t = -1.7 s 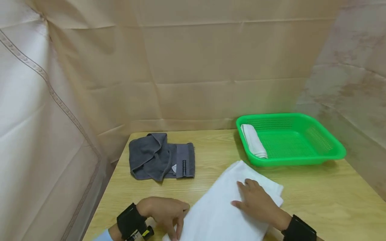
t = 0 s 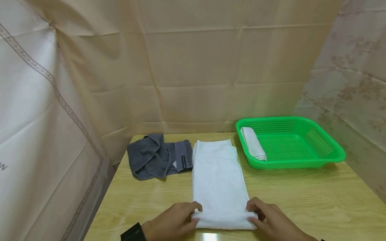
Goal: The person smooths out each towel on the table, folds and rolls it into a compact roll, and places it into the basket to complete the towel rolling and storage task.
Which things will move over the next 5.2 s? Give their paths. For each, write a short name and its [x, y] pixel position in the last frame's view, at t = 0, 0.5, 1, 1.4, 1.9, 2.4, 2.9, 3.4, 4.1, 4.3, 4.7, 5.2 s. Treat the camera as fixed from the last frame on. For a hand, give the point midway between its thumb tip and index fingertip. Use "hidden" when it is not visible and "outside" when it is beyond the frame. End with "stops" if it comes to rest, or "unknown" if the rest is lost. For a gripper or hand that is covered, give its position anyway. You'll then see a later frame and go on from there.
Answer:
left hand: [202, 219] [200, 215] [202, 224] [202, 213] [199, 204] [201, 207] [202, 199] [201, 200] [200, 200] [201, 198] [201, 191] [201, 194]
right hand: [247, 216] [246, 216] [244, 223] [245, 212] [244, 204] [245, 210] [244, 202] [245, 201] [245, 200] [243, 196] [244, 194] [242, 200]

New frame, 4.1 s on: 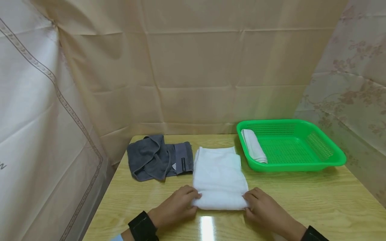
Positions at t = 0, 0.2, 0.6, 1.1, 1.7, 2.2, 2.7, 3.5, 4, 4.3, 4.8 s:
left hand: [200, 202] [201, 200] [201, 193] [201, 196] [199, 193] [200, 191] [200, 197] [200, 185] [199, 191] [201, 191] [201, 182]
right hand: [245, 203] [244, 199] [244, 196] [242, 202] [242, 195] [239, 190] [239, 199] [239, 187] [239, 191] [240, 190] [237, 182]

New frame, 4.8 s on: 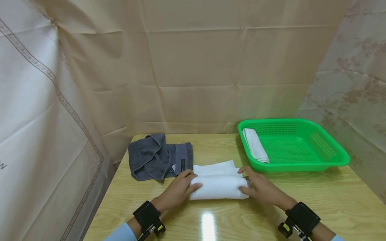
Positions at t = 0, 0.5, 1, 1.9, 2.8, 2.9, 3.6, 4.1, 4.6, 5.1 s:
left hand: [202, 182] [201, 192] [201, 186] [202, 185] [199, 189] [199, 189] [206, 181] [208, 182] [205, 184] [203, 185]
right hand: [238, 182] [238, 193] [240, 189] [239, 187] [234, 182] [231, 182] [225, 181] stops

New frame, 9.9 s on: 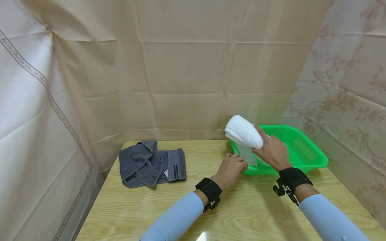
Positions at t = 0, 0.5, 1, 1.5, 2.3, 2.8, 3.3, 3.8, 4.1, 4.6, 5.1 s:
large white towel: [246, 134] [251, 134] [256, 135] [260, 136] [264, 138] [265, 138] [265, 139] [263, 141] stops
right hand: [256, 137] [260, 138] [265, 139] [268, 139] [272, 139] [272, 140] [272, 141] [271, 143] [270, 144] stops

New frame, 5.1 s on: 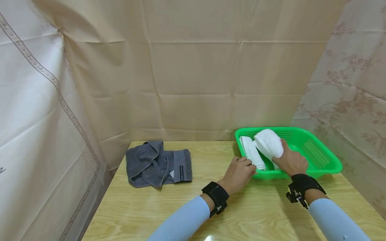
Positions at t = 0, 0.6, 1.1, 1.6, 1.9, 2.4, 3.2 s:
right hand: [279, 148] [277, 150] [275, 151] [271, 152] [271, 152] [271, 152] [267, 146]

